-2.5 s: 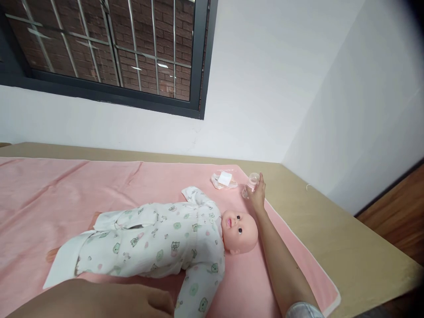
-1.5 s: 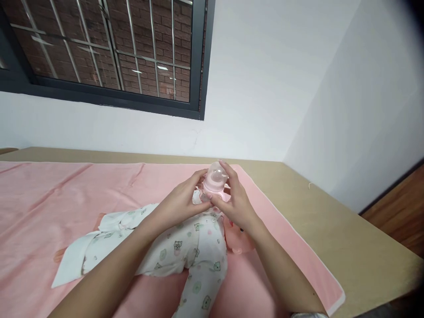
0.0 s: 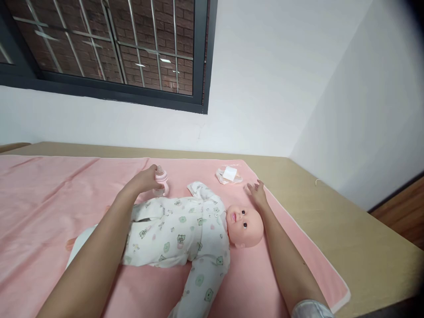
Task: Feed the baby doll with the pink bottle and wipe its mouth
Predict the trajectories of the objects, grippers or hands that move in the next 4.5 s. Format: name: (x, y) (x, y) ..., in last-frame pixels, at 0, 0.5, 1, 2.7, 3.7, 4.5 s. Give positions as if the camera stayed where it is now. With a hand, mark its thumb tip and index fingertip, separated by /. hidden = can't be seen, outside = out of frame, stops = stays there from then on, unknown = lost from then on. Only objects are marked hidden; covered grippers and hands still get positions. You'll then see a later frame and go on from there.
left hand: (164, 187)/(160, 173) (163, 187)/(156, 176) (184, 167)/(180, 154) (259, 189)/(261, 212) (220, 164)/(221, 162) (163, 180)/(161, 173)
right hand: (249, 184)/(258, 180) (252, 182)/(257, 180) (253, 180)/(256, 176) (191, 197)/(198, 195) (204, 218)/(206, 214) (247, 242)/(243, 239)

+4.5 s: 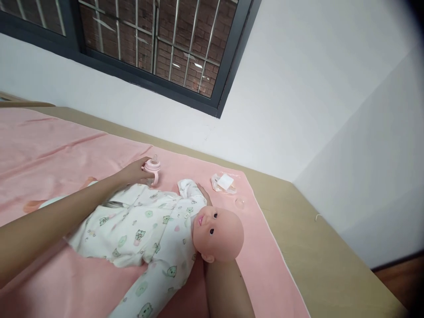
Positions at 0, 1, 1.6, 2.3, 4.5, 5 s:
pink baby bottle: (151, 172) (171, 206) (178, 210) stops
baby doll in white pajamas: (136, 226) hidden (136, 240) stops
left hand: (154, 168)/(155, 161) (166, 207)/(181, 193) (166, 210)/(186, 202) (172, 216)/(187, 206) (172, 217)/(187, 205) (169, 213)/(188, 203)

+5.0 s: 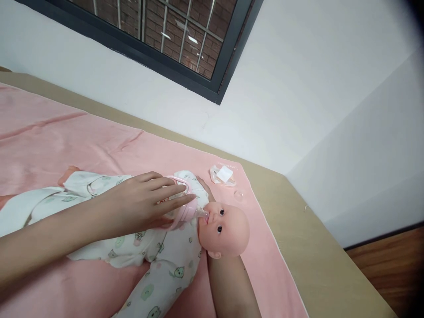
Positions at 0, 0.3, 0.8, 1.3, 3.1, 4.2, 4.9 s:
pink baby bottle: (182, 207) (169, 182) (136, 153) (134, 162) stops
baby doll in white pajamas: (132, 238) (131, 227) (129, 223) (128, 224) (158, 239) (139, 231) (139, 231)
white wipe: (225, 174) (225, 174) (225, 174) (225, 174) (225, 174) (231, 173) (230, 198)
left hand: (173, 211)/(194, 200) (166, 189)/(180, 166) (141, 154)/(139, 137) (136, 161)/(131, 146) (245, 210)/(238, 215) (248, 186)/(236, 191) (242, 192)/(247, 187)
right hand: (200, 236)/(206, 234) (197, 239)/(205, 237) (210, 251)/(210, 247) (227, 259)/(228, 258) (224, 182)/(216, 181) (236, 181)/(231, 179) (256, 197)/(248, 194)

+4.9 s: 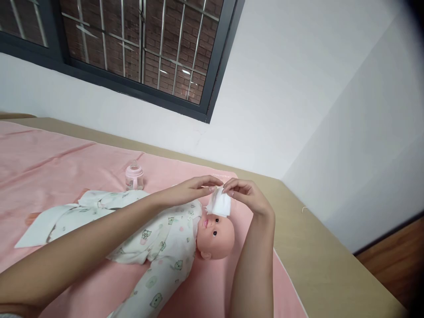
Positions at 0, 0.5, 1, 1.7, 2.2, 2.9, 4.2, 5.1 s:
white wipe: (220, 202) (208, 208) (201, 193) (202, 230) (202, 230) (201, 223) (205, 217) (206, 223)
left hand: (217, 189)/(224, 187) (205, 212)/(204, 210) (199, 190)/(199, 189) (202, 223)/(189, 219) (200, 224)/(190, 220) (197, 218)/(189, 215) (199, 211)/(193, 216) (199, 217)/(193, 218)
right hand: (229, 193)/(224, 192) (222, 194)/(215, 199) (209, 194)/(200, 195) (218, 197)/(215, 198) stops

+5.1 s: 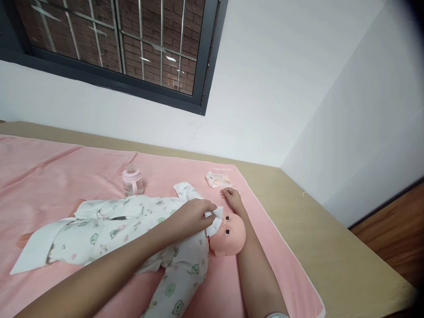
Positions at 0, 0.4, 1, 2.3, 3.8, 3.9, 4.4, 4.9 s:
white wipe: (214, 220) (214, 218) (211, 220) (212, 216) (216, 221) (216, 221) (215, 217) (212, 211)
left hand: (210, 217)/(204, 219) (212, 214)/(205, 220) (202, 219)/(199, 218) (211, 217)/(203, 220) (215, 220)/(213, 226) (215, 219)/(214, 226) (215, 216)/(213, 223) (213, 209)/(214, 214)

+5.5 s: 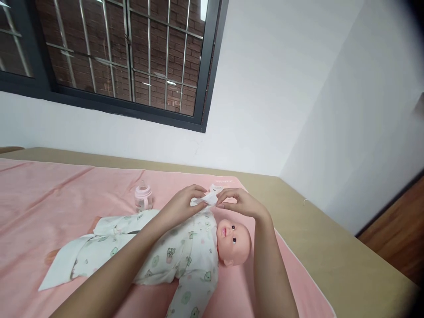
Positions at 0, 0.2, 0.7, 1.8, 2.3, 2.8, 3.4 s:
pink baby bottle: (144, 197) (144, 197) (144, 197) (142, 196) (144, 197) (164, 180) (195, 201)
clear bottle cap: hidden hidden hidden (241, 205) (241, 205) (249, 191) (216, 187)
white wipe: (206, 198) (211, 204) (231, 190) (219, 190) (219, 190) (219, 190) hidden
left hand: (209, 203)/(211, 201) (200, 199)/(203, 201) (152, 175)/(152, 175) (141, 199)/(141, 182) (143, 202)/(147, 193) (170, 183)/(168, 171) (198, 209)/(208, 184)
right hand: (221, 207)/(218, 207) (221, 201)/(219, 203) (236, 189)/(233, 184) (240, 199)/(244, 195) (238, 208)/(245, 198) (245, 190)/(252, 185) (209, 200)/(219, 176)

